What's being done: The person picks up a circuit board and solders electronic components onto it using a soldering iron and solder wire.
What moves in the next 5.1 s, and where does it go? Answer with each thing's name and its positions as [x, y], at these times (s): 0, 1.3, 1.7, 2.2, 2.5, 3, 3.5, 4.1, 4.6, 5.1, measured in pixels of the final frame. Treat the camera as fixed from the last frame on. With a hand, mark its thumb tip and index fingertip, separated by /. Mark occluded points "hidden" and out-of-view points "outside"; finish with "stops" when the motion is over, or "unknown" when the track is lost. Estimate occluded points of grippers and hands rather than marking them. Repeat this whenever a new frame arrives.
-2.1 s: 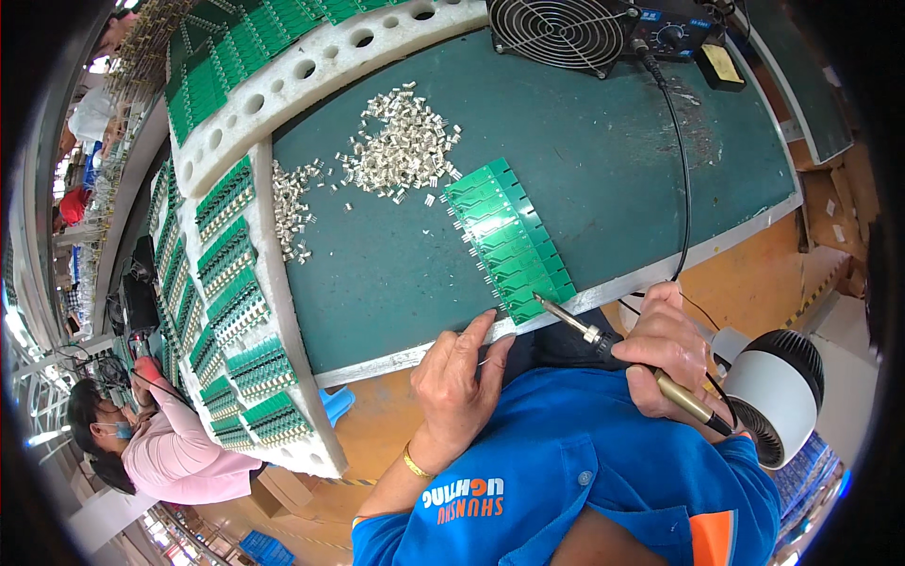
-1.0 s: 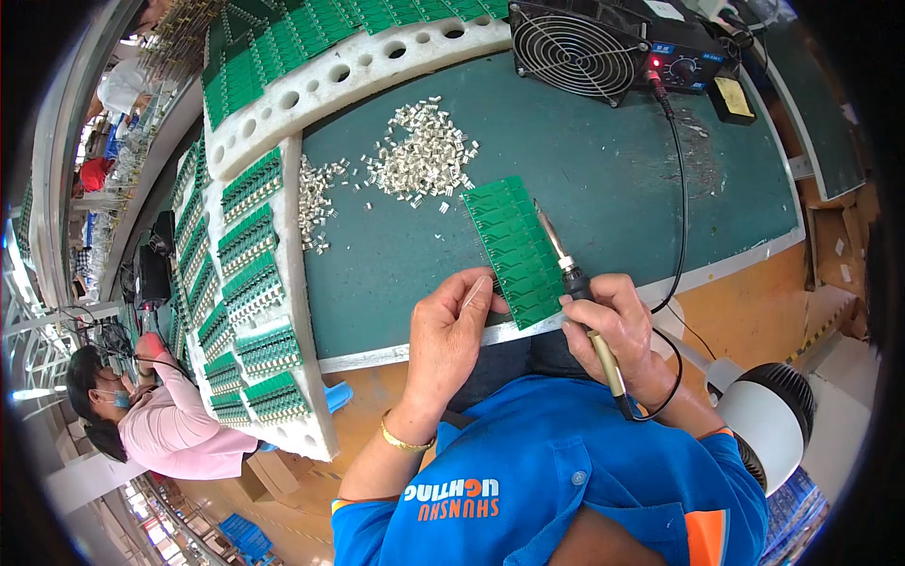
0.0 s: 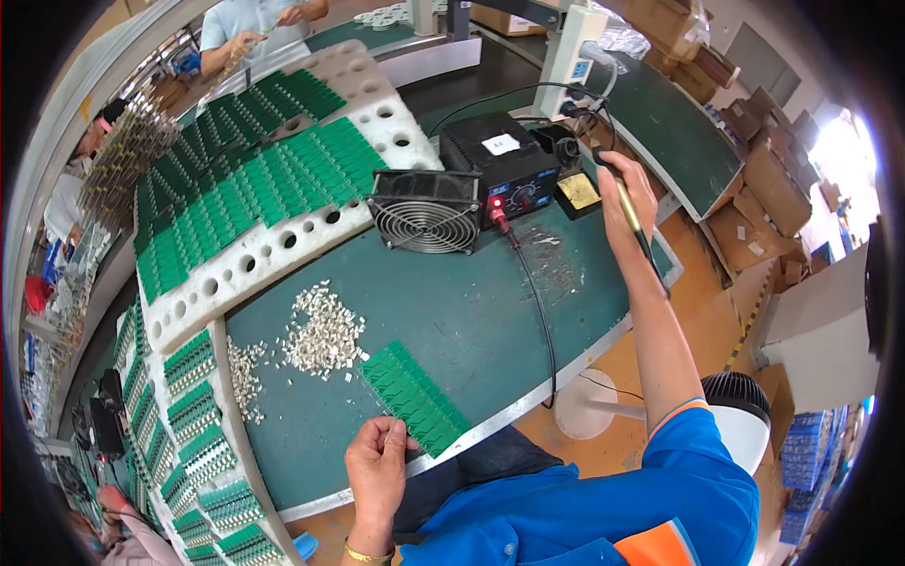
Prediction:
green circuit board panel: [414, 398] [358, 393] [357, 392] [357, 385] [349, 389] [352, 391] [350, 388] [353, 391] [360, 392] [363, 391]
soldering iron: [618, 187] [487, 465] [484, 465] [484, 465] [497, 452] [484, 467] [482, 468] [488, 442] [473, 442] [461, 435]
thin solder wire: [390, 434] [349, 446] [355, 448] [356, 443] [343, 443] [346, 447] [348, 445] [337, 439] stops
left hand: [398, 422]/[405, 426] [351, 435]/[355, 437] [353, 434]/[357, 441] [354, 432]/[357, 435] [342, 431]/[347, 436] [345, 437]/[349, 439] [344, 435]/[349, 440] [338, 430]/[348, 431] stops
right hand: [600, 174]/[603, 160] [497, 484]/[481, 462] [492, 489]/[479, 468] [489, 487]/[477, 474] [515, 476]/[501, 450] [496, 486]/[481, 467] [490, 492]/[478, 474] [520, 463]/[491, 437] [516, 472]/[480, 436] [497, 467]/[463, 434]

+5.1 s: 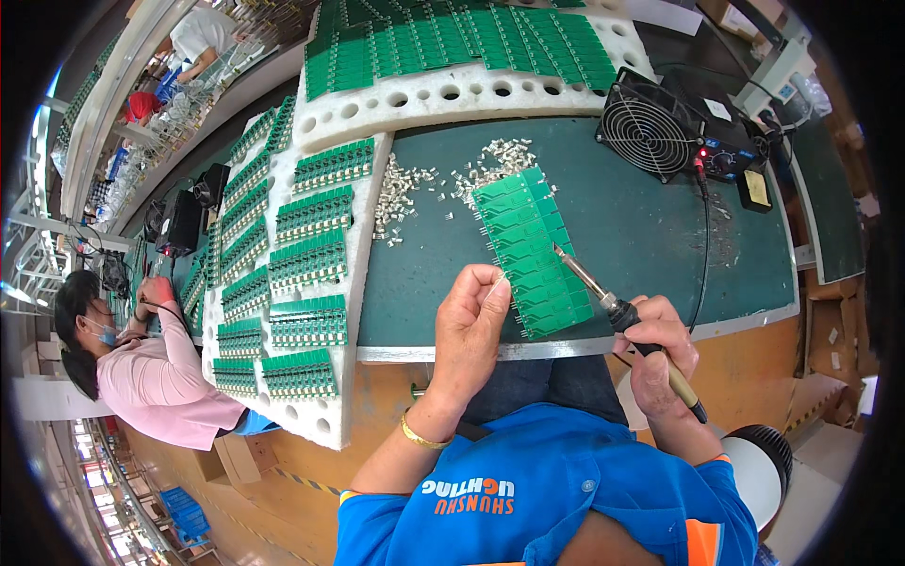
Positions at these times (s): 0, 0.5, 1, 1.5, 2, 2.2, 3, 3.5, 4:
green circuit board panel: [532, 252] [531, 255] [532, 252] [530, 251] [533, 247] [530, 244] [540, 264] [543, 271] [545, 273]
soldering iron: [631, 325] [613, 349] [606, 351] [600, 356] [608, 357] [619, 354] [624, 310] [618, 296] [609, 289]
thin solder wire: [496, 286] [496, 288] [499, 291] [502, 292] [503, 292] [499, 286] [504, 299] [504, 311] [504, 314]
left hand: [506, 278]/[509, 282] [506, 280]/[510, 286] [505, 283]/[507, 289] [509, 285]/[509, 290] [511, 283]/[508, 290] [508, 278]/[507, 284] [513, 291]/[514, 299] [516, 300]/[518, 305] [515, 306]/[523, 305]
right hand: [651, 370]/[627, 328] [614, 372]/[605, 350] [599, 378]/[595, 356] [589, 379]/[591, 363] [598, 379]/[598, 364] [620, 381]/[614, 364] [640, 349]/[616, 312] [584, 315]/[607, 286] [585, 302]/[599, 289]

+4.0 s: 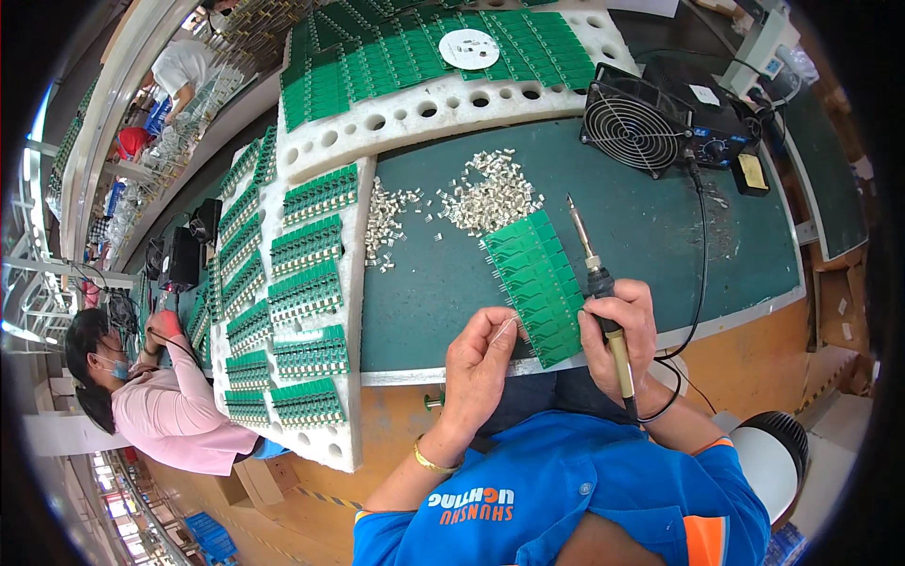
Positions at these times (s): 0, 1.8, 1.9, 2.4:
thin solder wire: [501, 331] [500, 322] [499, 322] [481, 312]
left hand: [511, 322]/[519, 320] [509, 315]/[515, 313] [508, 315]/[514, 313] [491, 302]/[504, 302]

